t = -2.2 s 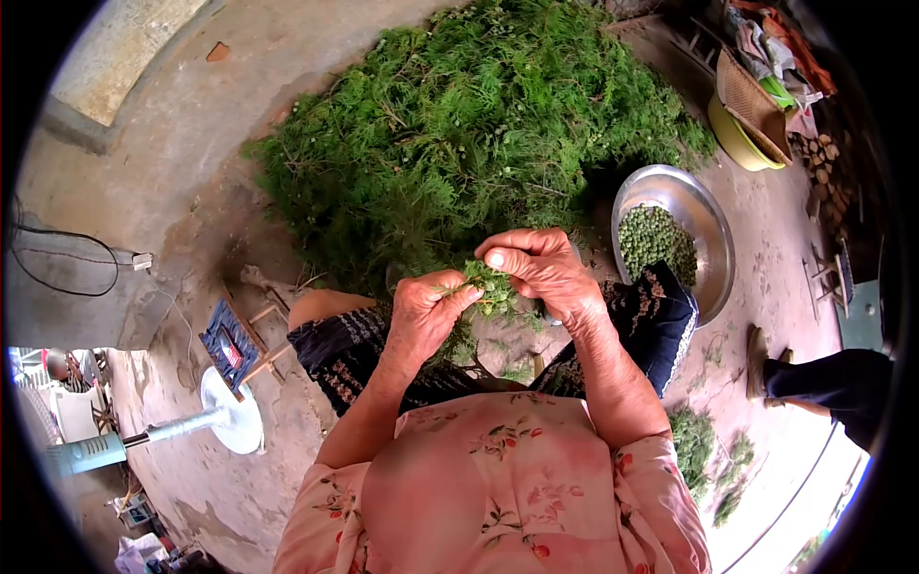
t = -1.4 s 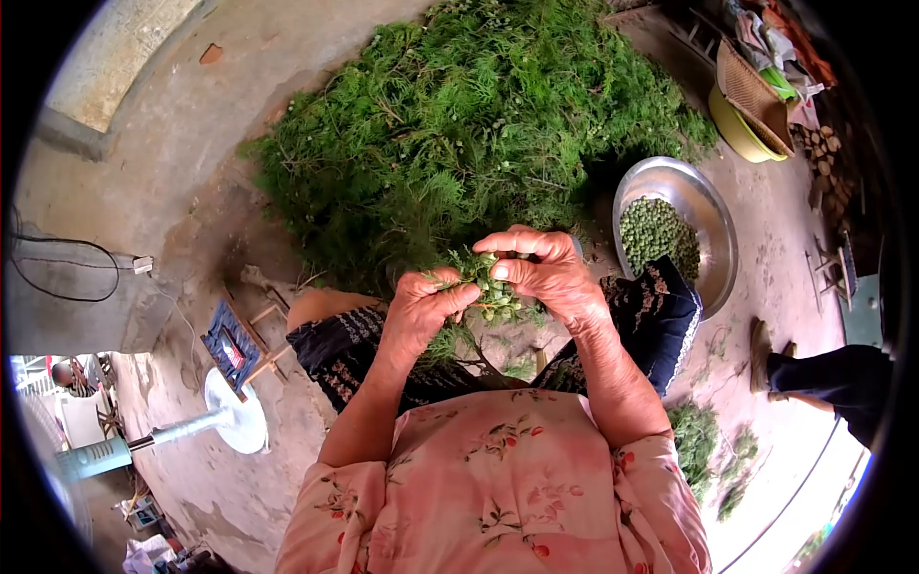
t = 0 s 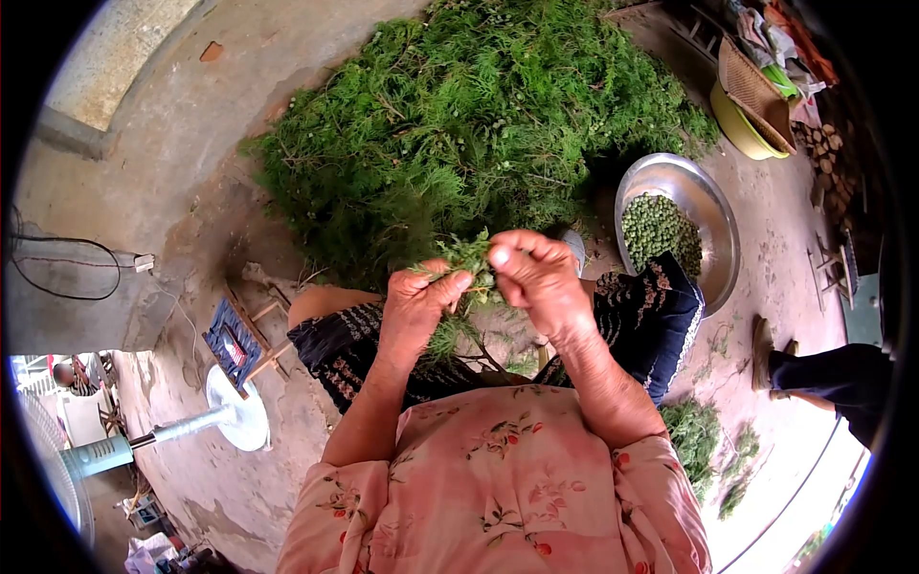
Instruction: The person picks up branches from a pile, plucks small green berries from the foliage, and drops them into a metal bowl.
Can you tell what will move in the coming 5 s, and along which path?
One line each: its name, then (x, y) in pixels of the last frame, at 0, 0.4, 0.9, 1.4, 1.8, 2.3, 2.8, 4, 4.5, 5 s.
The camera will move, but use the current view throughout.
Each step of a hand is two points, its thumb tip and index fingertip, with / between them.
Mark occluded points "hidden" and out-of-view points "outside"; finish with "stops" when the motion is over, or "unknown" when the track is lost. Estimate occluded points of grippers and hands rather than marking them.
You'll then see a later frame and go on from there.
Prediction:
long leafy cypress branch: (468, 287) (468, 291) (466, 294) (460, 298) (465, 290) (464, 283) (462, 284) (467, 271) (480, 267) (476, 284)
handful of green berries: hidden hidden hidden hidden (512, 283) (527, 268) (533, 255) hidden hidden hidden
left hand: (469, 276)/(462, 290) (459, 282)/(454, 295) (464, 285)/(463, 279) (466, 283)/(466, 274) (470, 269)/(467, 267) (460, 267)/(454, 274) (458, 273)/(454, 278) (466, 257)/(461, 278) (480, 252)/(471, 276) (482, 267)/(481, 265)
right hand: (499, 251)/(493, 249) (519, 224)/(508, 230) (522, 226)/(505, 239) (482, 269)/(468, 258) (499, 248)/(493, 239) (517, 235)/(501, 227) (531, 220)/(522, 218) (708, 201)/(720, 197) (694, 207)/(693, 195) (504, 245)/(503, 246)

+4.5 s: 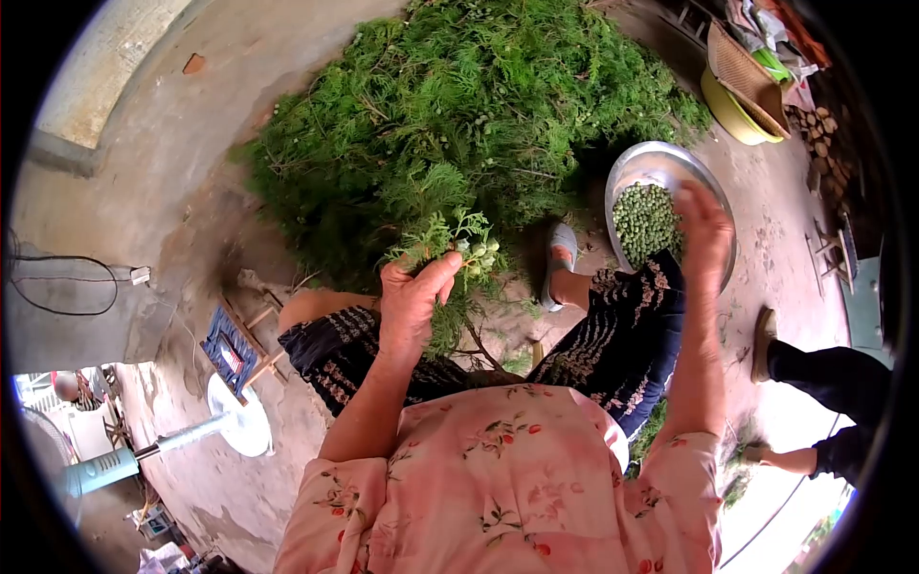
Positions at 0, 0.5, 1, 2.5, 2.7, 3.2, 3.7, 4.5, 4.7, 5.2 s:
long leafy cypress branch: (457, 270) (452, 288) (450, 284) (440, 281) (445, 284) (443, 281) (437, 278) (434, 262) (433, 260) (454, 215)
left hand: (455, 255)/(447, 279) (457, 270)/(457, 268) (465, 274)/(461, 263) (442, 267)/(436, 265) (452, 271)/(445, 264) (446, 259)/(444, 259) (432, 256)/(438, 262) (412, 232)/(435, 229) (397, 221)/(431, 222) (301, 210)/(334, 215)
right hand: (682, 197)/(681, 185) (479, 247)/(479, 248) (486, 262)/(484, 238) (512, 238)/(492, 239) (491, 245)/(480, 253) (487, 265)/(481, 265) (513, 245)/(497, 246) (596, 208)/(593, 197) (693, 197)/(721, 185) (500, 287)/(488, 282)

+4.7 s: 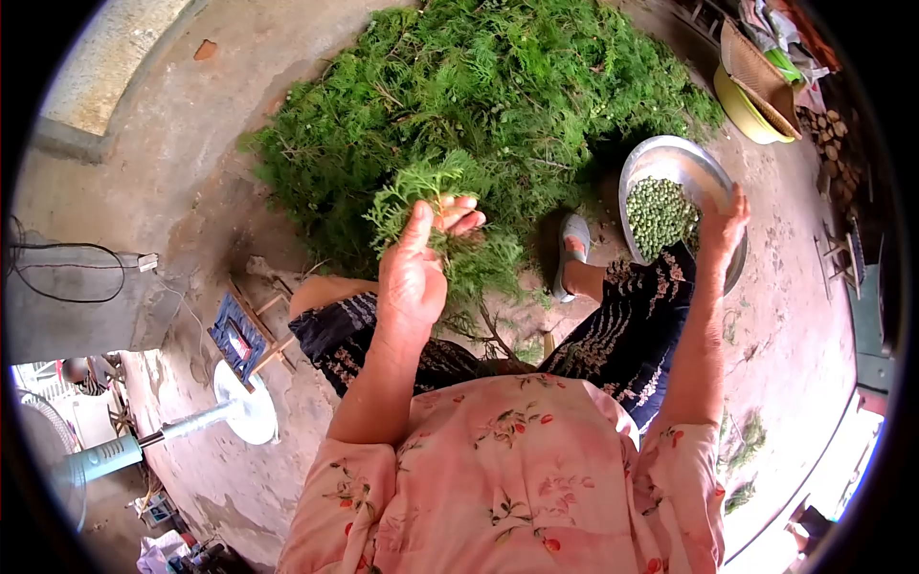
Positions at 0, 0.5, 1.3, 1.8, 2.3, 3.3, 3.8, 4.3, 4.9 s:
long leafy cypress branch: (454, 241) (475, 198) (429, 148) (445, 139) (432, 167) (499, 146) (802, 270) hidden hidden
left hand: (419, 201)/(452, 204) (321, 188)/(357, 192) (328, 195)/(288, 196) (411, 245)/(413, 242) (451, 261)/(458, 222) (405, 224)/(404, 216) (373, 219)/(371, 211) (311, 180)/(315, 178) (378, 137)/(379, 135)
right hand: (708, 191)/(735, 180) (517, 273)/(504, 269) (520, 235)/(523, 214) (513, 229)/(519, 211) (479, 267)/(469, 270) (594, 235)/(588, 248) (798, 341)/(794, 342) (788, 363)/(789, 356) (438, 201)/(441, 198)

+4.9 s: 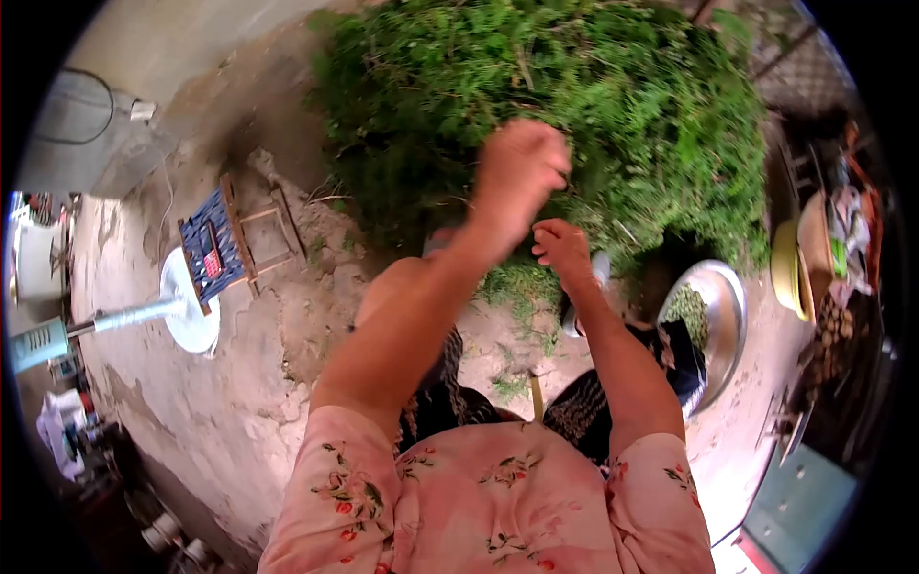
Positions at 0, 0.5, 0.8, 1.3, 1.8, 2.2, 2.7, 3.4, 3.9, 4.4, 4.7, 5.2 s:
forked leafy cypress branch: hidden (437, 193) (473, 185) (574, 106) (560, 91) (557, 92) (557, 97) (654, 89) (572, 82) (568, 108) (576, 120) (580, 116)
left hand: (559, 158)/(559, 154) (603, 256)/(599, 246) (600, 268)/(599, 261) (611, 229)/(598, 223) (553, 90)/(563, 96) (553, 89)/(564, 93) (578, 97)/(572, 93) (586, 107)/(582, 119) (568, 73)/(577, 81) (586, 123)/(582, 106) (586, 146)/(585, 135) (596, 109)/(593, 104)
right hand: (537, 234)/(537, 228) (468, 214)/(468, 204) (523, 188)/(529, 184) (675, 122)/(672, 120) (660, 153)/(661, 150) (654, 158)/(649, 151) (608, 175)/(618, 156) (665, 145)/(644, 148) (599, 165)/(577, 183) (642, 151)/(649, 137) (609, 156)/(609, 125) (621, 148)/(621, 139)

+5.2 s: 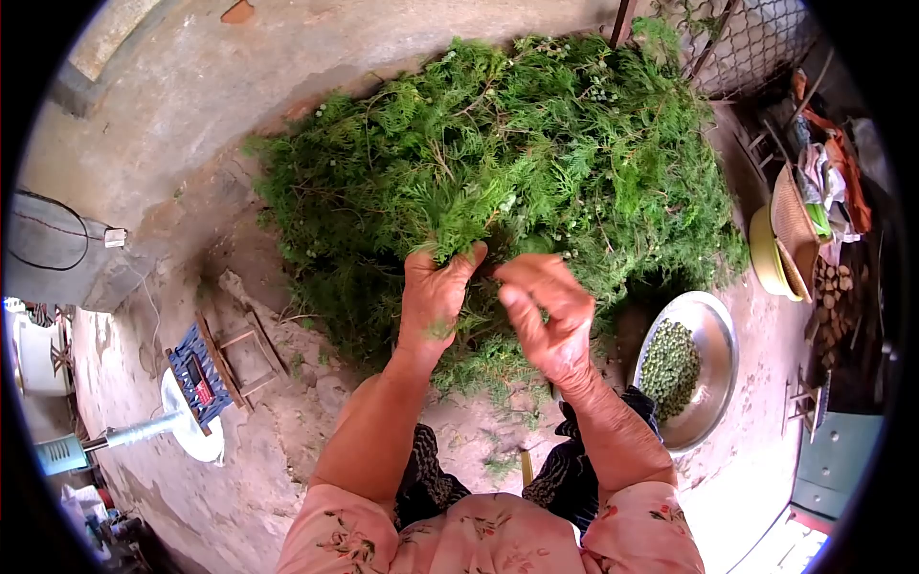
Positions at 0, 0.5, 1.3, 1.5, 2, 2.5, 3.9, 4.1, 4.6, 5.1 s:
forked leafy cypress branch: (471, 247) (502, 270) (505, 293) (507, 293) (514, 303) (517, 307) (525, 308) (526, 309) (513, 307) (523, 302)
left hand: (481, 242)/(481, 230) (500, 255)/(507, 244) (515, 277)/(513, 254) (519, 280)/(514, 257) (520, 284)/(516, 268) (519, 289)/(522, 270) (524, 274)/(526, 263) (530, 274)/(530, 265) (498, 257)/(500, 249) (530, 268)/(526, 258)
right hand: (507, 286)/(509, 274) (539, 265)/(527, 252) (524, 271)/(534, 241) (524, 270)/(533, 248) (528, 274)/(537, 254) (553, 262)/(565, 254) (551, 264)/(551, 258) (563, 254)/(557, 248) (572, 248)/(561, 245) (547, 271)/(542, 255)

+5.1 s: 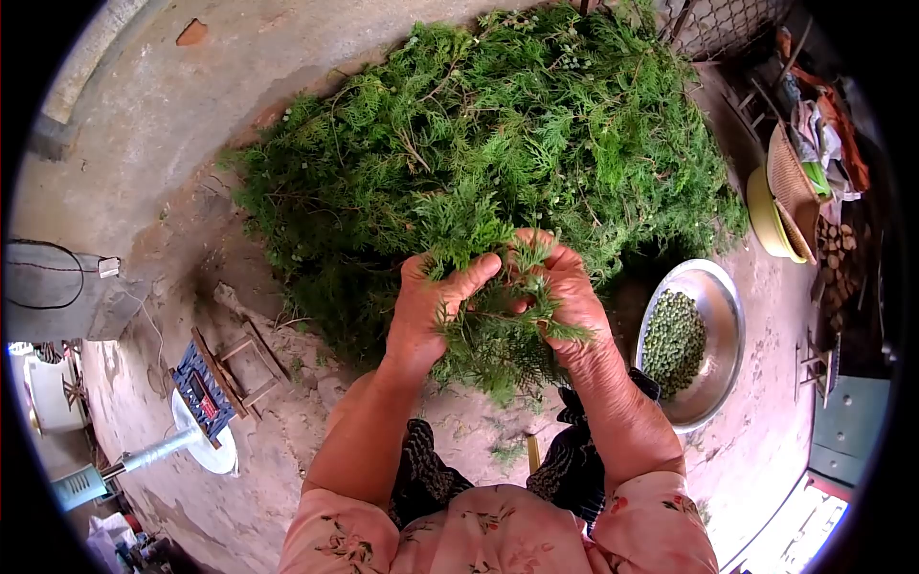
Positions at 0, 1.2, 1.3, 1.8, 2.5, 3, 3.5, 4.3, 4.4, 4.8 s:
forked leafy cypress branch: (488, 294) (487, 288) (489, 288) (480, 292) (486, 298) (492, 295) (486, 305) (450, 324) (413, 324) (386, 324)
handful of green berries: hidden hidden hidden (558, 253) (528, 294) (532, 293) (537, 291) hidden hidden hidden
left hand: (491, 256)/(489, 245) (488, 253)/(484, 239) (502, 260)/(497, 245) (455, 243)/(464, 231) (461, 243)/(473, 244) (498, 254)/(489, 257) (501, 266)/(502, 260) (408, 250)/(446, 241) (381, 231)/(422, 233) (361, 219)/(392, 214)
right hand: (513, 258)/(506, 241) (513, 251)/(511, 232) (512, 252)/(508, 234) (573, 226)/(557, 211) (511, 267)/(495, 239) (521, 248)/(520, 243) (528, 254)/(520, 251) (670, 274)/(672, 264) (702, 296)/(704, 287) (732, 348)/(729, 349)

